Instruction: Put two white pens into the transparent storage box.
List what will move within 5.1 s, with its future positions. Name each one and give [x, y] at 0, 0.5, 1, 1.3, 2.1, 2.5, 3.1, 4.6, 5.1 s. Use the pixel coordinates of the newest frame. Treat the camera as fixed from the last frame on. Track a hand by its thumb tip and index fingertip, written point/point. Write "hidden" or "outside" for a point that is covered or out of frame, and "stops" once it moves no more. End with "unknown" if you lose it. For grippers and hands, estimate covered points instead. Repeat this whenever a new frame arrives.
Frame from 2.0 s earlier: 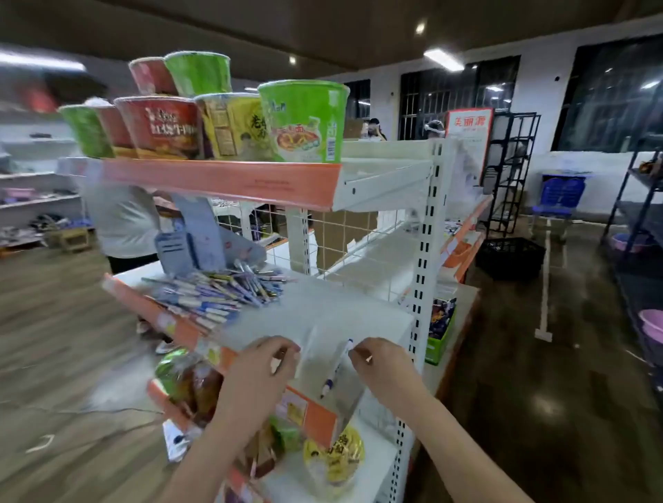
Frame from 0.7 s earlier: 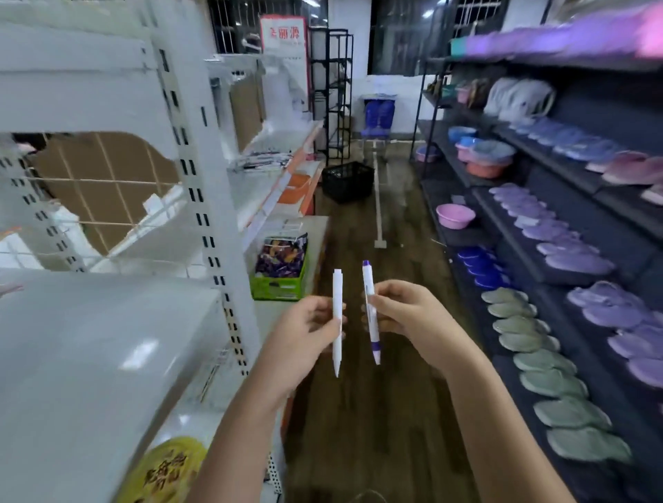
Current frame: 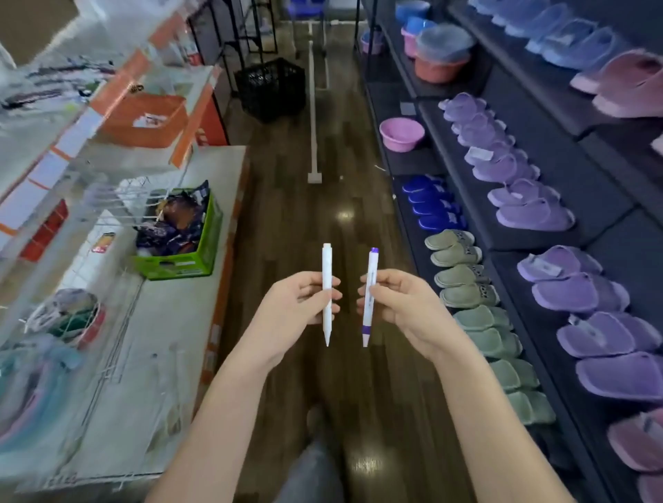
plain white pen: [327, 295] [373, 147] [363, 69] [340, 47] [294, 0] outside outside outside outside
white pen with purple trim: [370, 297] [400, 139] [378, 73] [352, 53] [303, 3] outside outside outside outside
left hand: [332, 288]/[338, 279] [377, 137]/[381, 132] [366, 60]/[368, 58] [342, 39]/[344, 39] outside outside outside outside outside
right hand: [366, 283]/[359, 278] [396, 134]/[392, 128] [375, 65]/[371, 66] [350, 46]/[346, 48] outside outside outside outside outside

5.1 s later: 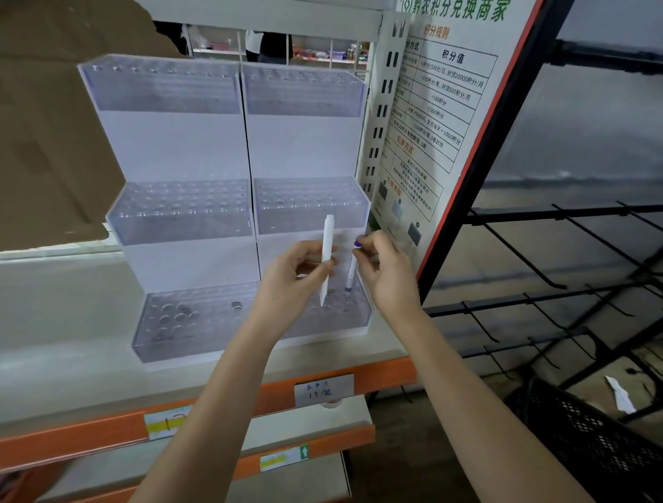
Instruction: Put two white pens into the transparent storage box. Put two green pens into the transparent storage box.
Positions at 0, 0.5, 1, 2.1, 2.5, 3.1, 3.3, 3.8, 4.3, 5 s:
plain white pen: [326, 259] [341, 253] [343, 254] [342, 267] stops
white pen with green trim: hidden hidden hidden hidden outside outside outside outside outside [261, 304]
white pen with pink trim: hidden hidden hidden hidden outside outside outside outside outside [306, 339]
left hand: [331, 260]/[337, 249] [340, 261]/[352, 247] [315, 289]/[323, 282] [205, 308]/[201, 318] outside outside outside outside outside [273, 278]/[265, 269]
right hand: [355, 250]/[359, 247] [349, 227]/[354, 207] [347, 236]/[346, 220] [232, 309]/[234, 305] outside outside outside outside outside [327, 312]/[335, 302]

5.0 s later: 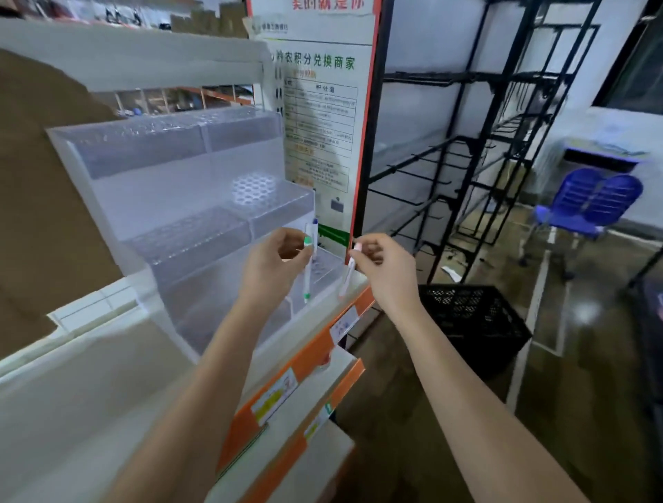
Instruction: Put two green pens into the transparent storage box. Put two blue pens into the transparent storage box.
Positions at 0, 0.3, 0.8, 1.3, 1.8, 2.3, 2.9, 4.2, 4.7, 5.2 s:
white pen with green trim: [308, 270] [297, 232] [298, 228] [295, 235] [305, 224] [298, 251] [299, 252] hidden hidden hidden
white pen with pink trim: [350, 270] [322, 227] [310, 233] [309, 240] [318, 244] hidden hidden hidden hidden hidden
left hand: [311, 247]/[309, 242] [299, 213]/[296, 206] [301, 211]/[298, 203] [295, 218]/[293, 211] [293, 239]/[295, 233] [290, 271]/[292, 268] [291, 274]/[291, 272] outside unknown
right hand: [352, 250]/[353, 243] [323, 210]/[331, 199] [301, 217]/[305, 217] [298, 219]/[306, 226] [302, 223]/[299, 197] [292, 235]/[292, 228] [298, 236]/[295, 229] outside outside outside

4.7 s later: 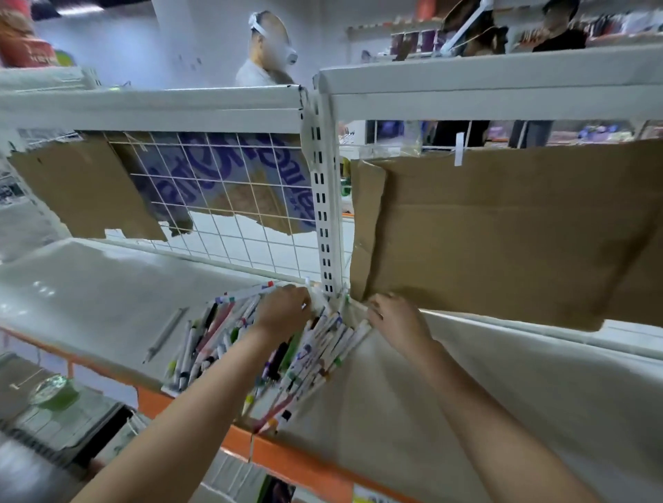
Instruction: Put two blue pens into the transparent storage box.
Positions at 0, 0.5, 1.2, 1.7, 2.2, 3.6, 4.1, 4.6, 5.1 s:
white pen with blue trim: hidden hidden [302, 298] [415, 351] outside outside outside outside outside
white pen with green trim: [358, 305] [363, 308] [394, 318] [512, 414] outside outside outside outside outside
left hand: [306, 297]/[303, 306] [318, 283]/[304, 281] [319, 280]/[309, 290] [429, 343]/[423, 337] outside outside outside outside outside
right hand: [369, 306]/[371, 305] [365, 303]/[368, 300] [386, 320]/[392, 317] [501, 403]/[512, 400] outside outside outside outside outside

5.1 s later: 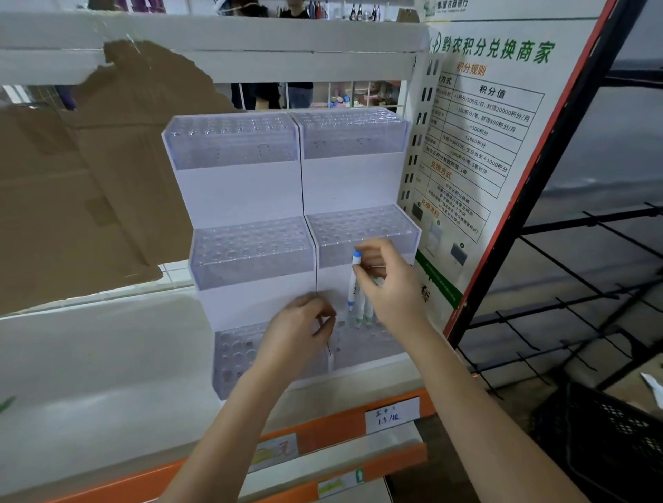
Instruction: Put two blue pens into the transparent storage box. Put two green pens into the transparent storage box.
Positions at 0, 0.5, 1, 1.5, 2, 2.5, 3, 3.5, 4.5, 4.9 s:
white pen with blue trim: [353, 284] [351, 302] stops
left hand: [330, 316]/[332, 311] [330, 314]/[334, 312] [333, 329]/[331, 327] [220, 352]/[217, 361] outside outside outside outside outside outside
right hand: [355, 264]/[354, 249] [352, 281]/[358, 282] [351, 277]/[357, 276] [251, 337]/[248, 324] outside outside outside outside outside outside

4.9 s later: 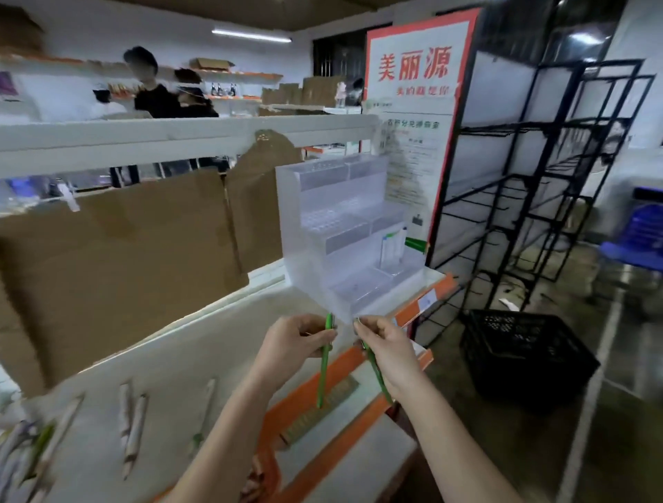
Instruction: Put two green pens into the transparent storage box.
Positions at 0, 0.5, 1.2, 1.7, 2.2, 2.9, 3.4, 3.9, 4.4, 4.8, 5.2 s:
solid green pen: [325, 360] [378, 284] [366, 249] [368, 249] [367, 252] [368, 253] [373, 246] [382, 242] [376, 256] stops
solid green pen: [374, 363] [413, 288] [381, 236] [371, 254] stops
left hand: [335, 331]/[337, 331] [387, 268]/[389, 265] [365, 239]/[370, 232] [366, 241]/[373, 231] [366, 243]/[371, 233] [368, 243]/[371, 237] [373, 237]/[376, 233] [363, 260]/[364, 258] [367, 266]/[367, 264] stops
right hand: [353, 324]/[351, 323] [402, 267]/[403, 263] [382, 224]/[383, 215] [369, 244]/[367, 239] [369, 246]/[368, 242] [369, 245]/[367, 236] [373, 231]/[374, 226] [383, 229]/[384, 223] [374, 247]/[375, 241] [374, 249]/[380, 245] [375, 253]/[375, 243]

